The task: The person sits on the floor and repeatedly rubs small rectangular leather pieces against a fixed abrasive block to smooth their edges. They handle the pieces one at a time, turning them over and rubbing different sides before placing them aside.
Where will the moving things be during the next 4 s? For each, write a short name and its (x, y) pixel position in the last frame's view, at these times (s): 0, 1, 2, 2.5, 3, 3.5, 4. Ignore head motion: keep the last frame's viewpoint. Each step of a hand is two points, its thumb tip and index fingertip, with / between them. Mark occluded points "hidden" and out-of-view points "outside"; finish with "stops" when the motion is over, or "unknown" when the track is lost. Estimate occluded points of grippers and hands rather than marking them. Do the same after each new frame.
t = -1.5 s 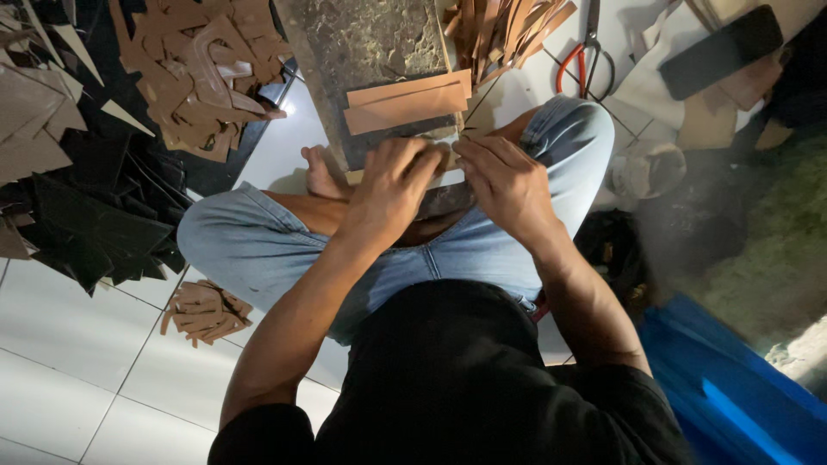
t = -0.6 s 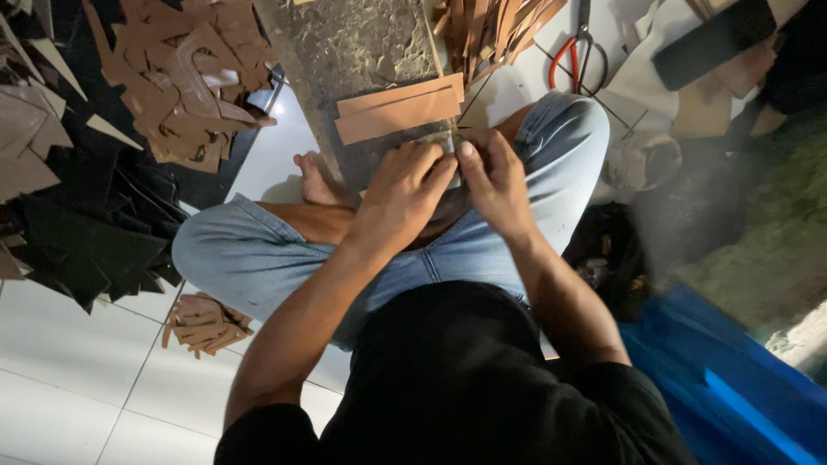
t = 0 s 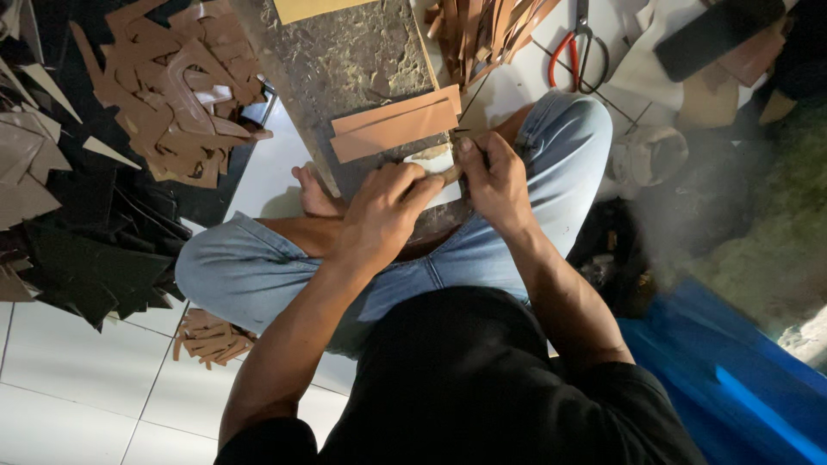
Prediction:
tan leather strip: (446, 177) (464, 140) hidden hidden hidden hidden hidden
tan leather strip: (394, 133) (394, 133) (429, 180) (404, 194) (434, 185) (452, 175) (465, 161)
left hand: (424, 198)/(442, 178) (436, 200)/(455, 176) (428, 188)/(425, 161) (432, 189)/(434, 170) (437, 187)/(439, 180) (433, 196)/(448, 177) (434, 196)/(455, 172)
right hand: (465, 144)/(469, 156) (493, 94)/(497, 98) (460, 186)/(452, 174) (462, 178)/(453, 165) (477, 158)/(472, 156) (470, 141)/(473, 146) (482, 119)/(488, 124)

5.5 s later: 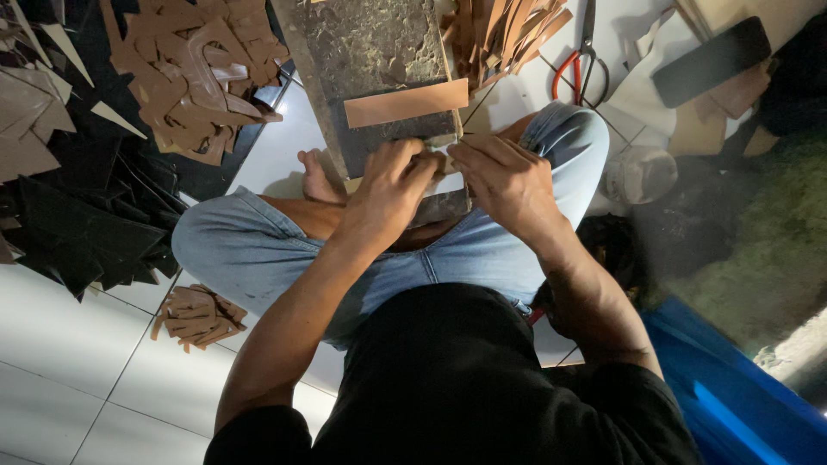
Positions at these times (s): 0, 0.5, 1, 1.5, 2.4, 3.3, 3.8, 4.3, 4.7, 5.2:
tan leather strip: (408, 172) (407, 175) (430, 173) (451, 173) (469, 155) hidden hidden hidden hidden hidden
tan leather strip: (406, 103) (406, 103) (406, 103) (406, 103) (406, 103) (436, 154) (410, 166) (407, 172) (424, 168) (448, 166)
left hand: (436, 183)/(436, 163) (434, 189)/(439, 173) (438, 183)/(450, 164) (429, 190)/(460, 159) (442, 200)/(465, 176) (412, 179)/(413, 162) (425, 176)/(430, 154) (424, 183)/(432, 168) (436, 179)/(443, 161) (420, 184)/(446, 159)
right hand: (464, 167)/(455, 150) (478, 175)/(459, 163) (466, 142)/(466, 148) (472, 139)/(476, 144) (485, 113)/(492, 119) (467, 165)/(465, 150) (456, 162)/(453, 150) (477, 175)/(455, 160) (458, 142)/(464, 150) (470, 130)/(474, 137)

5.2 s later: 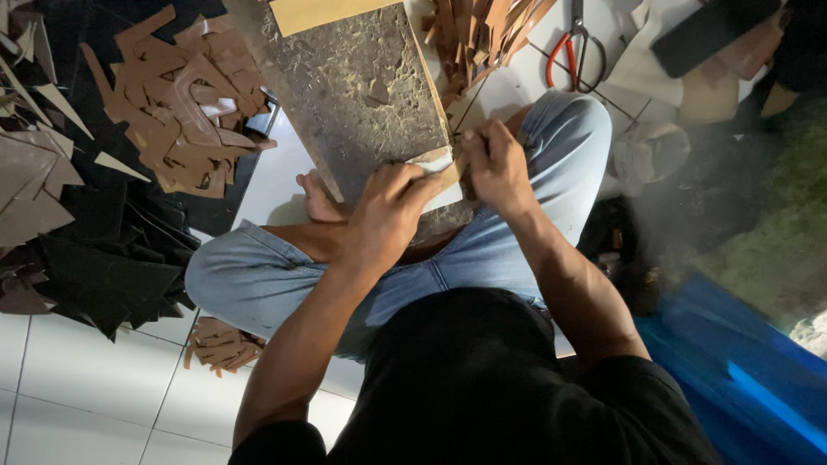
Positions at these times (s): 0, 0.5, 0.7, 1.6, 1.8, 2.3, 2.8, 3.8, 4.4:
tan leather strip: (447, 178) (464, 164) (468, 153) (421, 179) (406, 186) (406, 190) (424, 182) (465, 176) (490, 139)
left hand: (421, 200)/(444, 173) (440, 201)/(460, 176) (445, 199)/(462, 175) (425, 209)/(424, 184) (426, 202)/(424, 176) (425, 214)/(433, 189) (438, 205)/(445, 180) (432, 213)/(464, 183) (463, 214)/(479, 182)
right hand: (468, 134)/(474, 140) (482, 116)/(486, 119) (497, 100)/(503, 103) (466, 182)/(459, 163) (456, 183)/(450, 166) (474, 194)/(449, 180) (461, 157)/(466, 156) (484, 136)/(489, 138) (527, 84)/(537, 86)

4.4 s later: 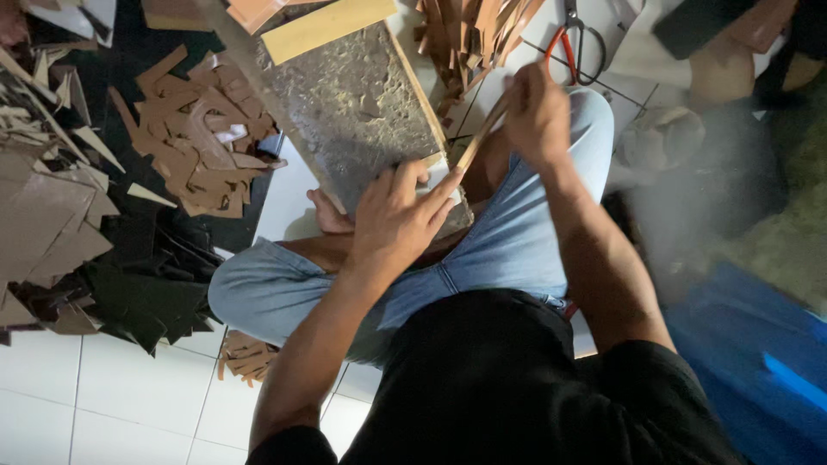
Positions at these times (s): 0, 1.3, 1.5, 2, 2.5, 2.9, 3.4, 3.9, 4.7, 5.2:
tan leather strip: (481, 134) (436, 32) stops
yellowish leather strip: (328, 26) (415, 176) (411, 182) (424, 183) (442, 178) (455, 178) (463, 157) (494, 130) (416, 184) (413, 189)
left hand: (448, 203)/(460, 170) (428, 187)/(422, 162) (428, 192)/(426, 172) (420, 193)/(433, 181) (431, 191)/(439, 174) (428, 192)/(447, 170) (439, 186)/(458, 162) (458, 177)/(461, 157) (425, 196)/(427, 175) (431, 201)/(435, 183)
right hand: (510, 77)/(520, 78) (447, 170)/(443, 155) (448, 173)/(442, 162) (473, 178)/(452, 176) (458, 147)/(460, 149) (469, 128)/(483, 138) (477, 109)/(486, 116) (535, 131)/(536, 139) (462, 178)/(449, 159) (472, 186)/(450, 170)

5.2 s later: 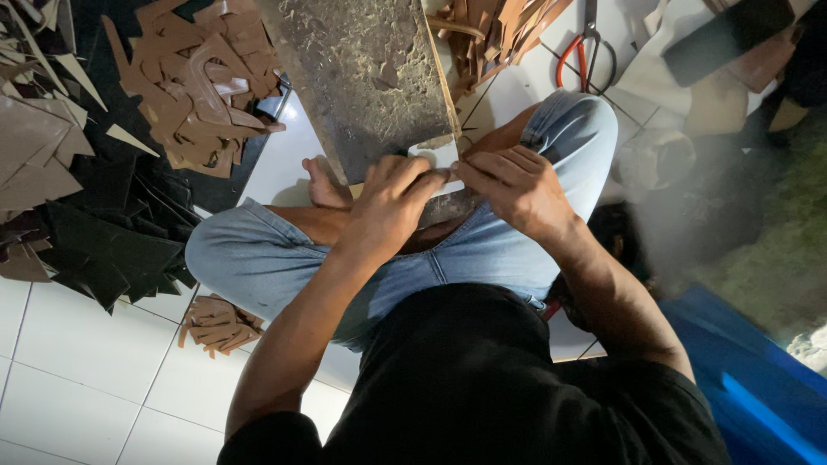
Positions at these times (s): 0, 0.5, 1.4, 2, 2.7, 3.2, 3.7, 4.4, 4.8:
yellowish leather strip: (411, 181) (431, 173) (465, 162) (470, 143) hidden hidden hidden hidden hidden
stack of tan leather strips: outside outside outside outside outside outside (433, 59) (444, 33) (413, 40)
left hand: (435, 194)/(441, 177) (446, 186)/(450, 164) (440, 188)/(466, 161) (461, 186)/(474, 163) outside outside (452, 82)/outside (442, 19)/(433, 16) (443, 67)/(450, 45)
right hand: (477, 184)/(459, 165) (463, 143)/(464, 149) (479, 125)/(485, 129) (487, 96)/(493, 100) (529, 119)/(537, 100) (554, 115)/(555, 105) (546, 111)/(549, 104) (543, 105)/(548, 99) (544, 102)/(548, 94)

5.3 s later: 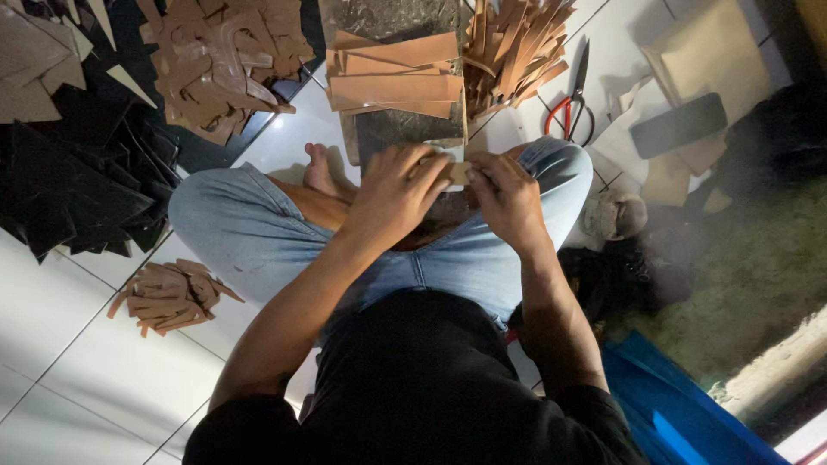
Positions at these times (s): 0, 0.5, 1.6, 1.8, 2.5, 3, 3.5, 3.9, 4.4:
tan leather strip: (450, 172) (426, 180) (454, 180) (453, 183) (459, 174) (524, 164) (420, 172) stops
left hand: (443, 188)/(442, 162) (442, 189)/(445, 174) (432, 192)/(447, 179) (428, 193)/(453, 179) (438, 194)/(457, 181) (453, 193)/(457, 178) (423, 188)/(438, 165) (429, 184)/(439, 165) (422, 190)/(439, 172)
right hand: (472, 173)/(473, 159) (471, 182)/(464, 170) (473, 159)/(471, 164) (475, 159)/(475, 166) (482, 139)/(485, 150) (561, 168)/(563, 168) (463, 182)/(460, 165) (463, 175)/(459, 158) (470, 189)/(459, 170)

